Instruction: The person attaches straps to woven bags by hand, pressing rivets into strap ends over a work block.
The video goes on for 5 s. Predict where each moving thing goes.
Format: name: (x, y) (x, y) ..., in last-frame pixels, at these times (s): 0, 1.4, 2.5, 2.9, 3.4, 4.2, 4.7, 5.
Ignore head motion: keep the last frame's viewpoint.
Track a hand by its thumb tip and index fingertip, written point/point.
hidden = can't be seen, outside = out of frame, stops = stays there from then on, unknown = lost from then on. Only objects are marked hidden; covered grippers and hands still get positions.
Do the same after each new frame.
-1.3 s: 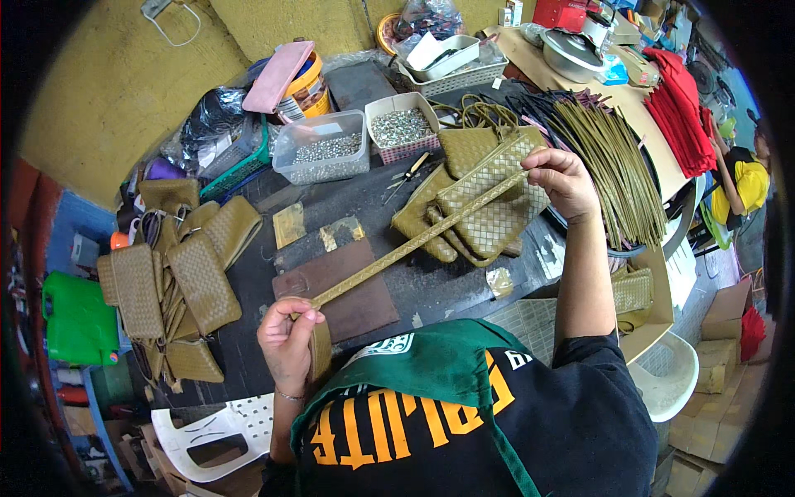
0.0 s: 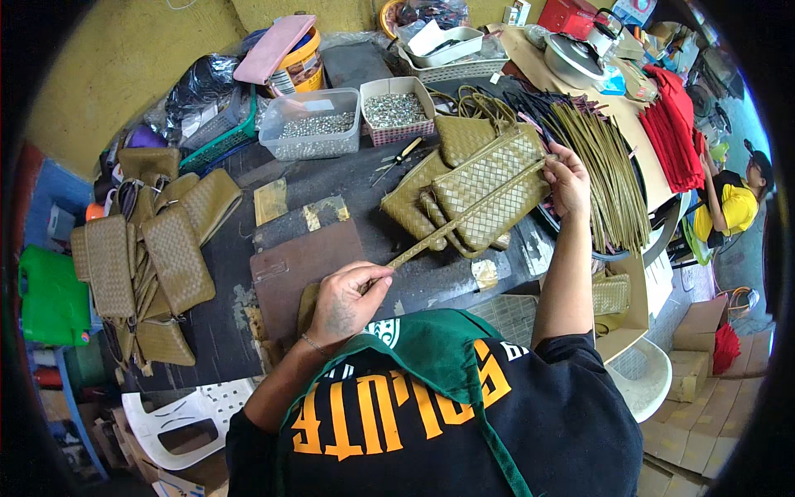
olive leather strap: (467, 212) (467, 210) (505, 232) (498, 238) (426, 193) (421, 202) (409, 195) (414, 189)
olive woven pouch: (307, 311) (307, 303) hidden hidden hidden (339, 323) (334, 339) (340, 326)
left hand: (385, 280)/(388, 272) (372, 278)/(375, 270) (372, 299)/(377, 299) (371, 294)/(372, 292) (363, 265)/(365, 258) (352, 278)/(356, 279) (366, 272)/(366, 277) (353, 263)/(369, 272)
right hand: (549, 160)/(550, 145) (546, 157)/(549, 148) (600, 177)/(605, 165) (592, 155)/(594, 141) (382, 247)/(372, 249) (384, 261)/(379, 249) (379, 260)/(372, 256) (373, 260)/(366, 254)

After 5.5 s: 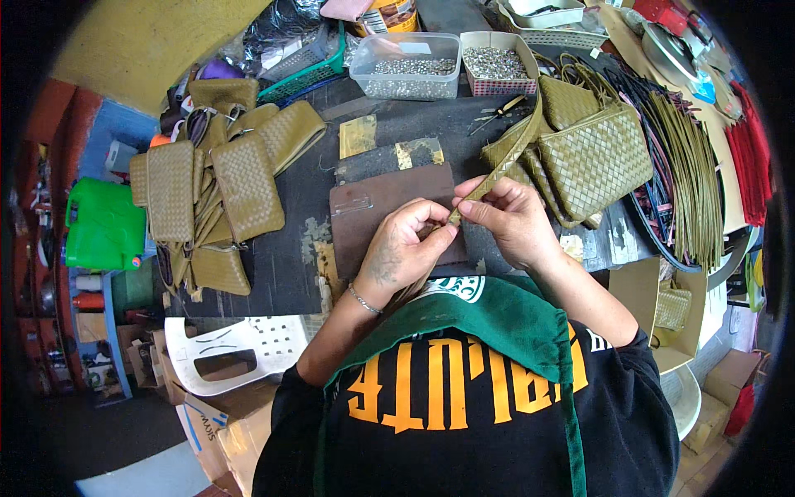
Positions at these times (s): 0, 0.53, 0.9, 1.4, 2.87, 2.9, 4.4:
olive leather strap: (522, 143) (439, 148) (429, 154) (432, 149) (418, 166) (424, 167) (442, 215)
olive woven pouch: (405, 294) (381, 302) (386, 270) hidden (373, 325) (373, 326) hidden
left hand: (449, 229)/(451, 222) (408, 226)/(412, 232) (393, 224)/(399, 227) (408, 220)/(413, 226) (396, 221)/(395, 224) (401, 224)/(398, 223) (409, 269)/(399, 266)
right hand: (466, 204)/(459, 191) (469, 128)/(467, 125) (504, 83)/(509, 77) (507, 88)/(510, 84) (463, 192)/(458, 184) (458, 205)/(454, 197) (448, 237)/(449, 153)

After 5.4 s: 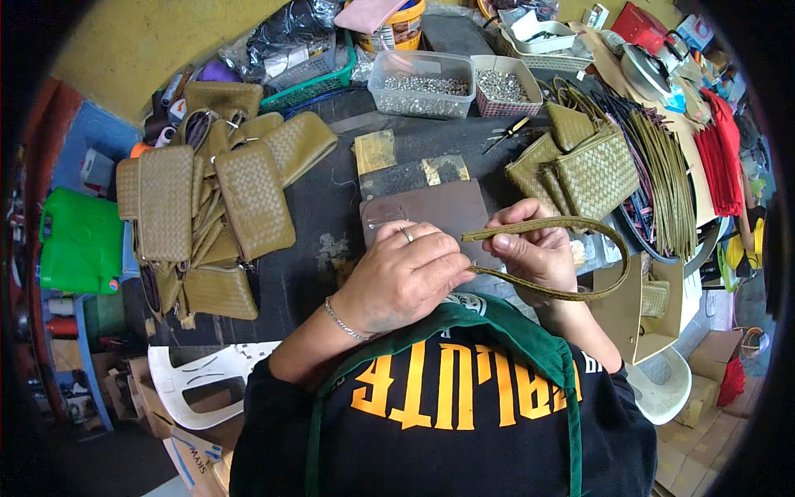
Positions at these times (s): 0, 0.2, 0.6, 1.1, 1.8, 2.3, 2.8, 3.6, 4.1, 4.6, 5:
olive leather strap: (621, 255) (614, 270) (617, 287) (620, 297) (635, 257) (584, 332) (607, 260) (566, 193) (569, 229) (582, 339) (583, 338)
olive woven pouch: hidden hidden hidden hidden hidden (387, 243) (371, 238) (343, 251) (326, 258) hidden hidden
small silver rivet cap: hidden hidden hidden hidden hidden hidden hidden hidden (424, 91) (477, 276) (475, 283)
left hand: (461, 278)/(461, 265) (455, 276)/(453, 264) (455, 284)/(449, 270) (450, 282)/(452, 261) (470, 286)/(469, 265) (461, 285)/(469, 266) (445, 281)/(448, 266) (425, 260)/(433, 242) (438, 266)/(444, 246) (457, 292)/(465, 283) (454, 298)/(465, 284)
right hand: (505, 241)/(514, 221) (489, 254)/(498, 238) (492, 267)/(500, 253) (488, 279)/(493, 258) (486, 278)/(507, 252) (484, 284)/(507, 283) (504, 202)/(490, 181) (445, 102)/(444, 104) (429, 88)/(429, 93) (484, 277)/(481, 271) (485, 287)/(478, 278)

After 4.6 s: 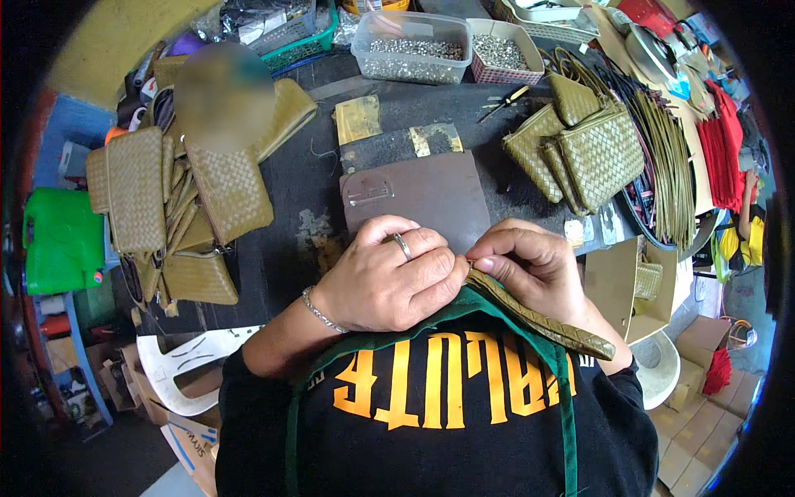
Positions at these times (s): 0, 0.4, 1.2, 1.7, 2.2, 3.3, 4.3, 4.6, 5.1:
olive leather strap: (584, 342) (585, 341) (643, 242) (648, 233) (609, 188) (581, 164) (600, 203) (597, 225) (586, 173)
left hand: (449, 282)/(458, 271) (445, 287)/(457, 273) (449, 270)/(445, 222) (465, 282)/(477, 217) (460, 262)/(458, 243) (448, 243)/(445, 224) (439, 254)/(435, 244) (429, 244)/(435, 236) (430, 248)/(429, 243)
right hand: (479, 265)/(476, 258) (480, 277)/(472, 267) (460, 256)/(465, 241) (460, 260)/(465, 243) (480, 253)/(484, 206) (482, 220)/(478, 202) (466, 246)/(473, 222) (458, 241)/(472, 226) (460, 238)/(453, 209)

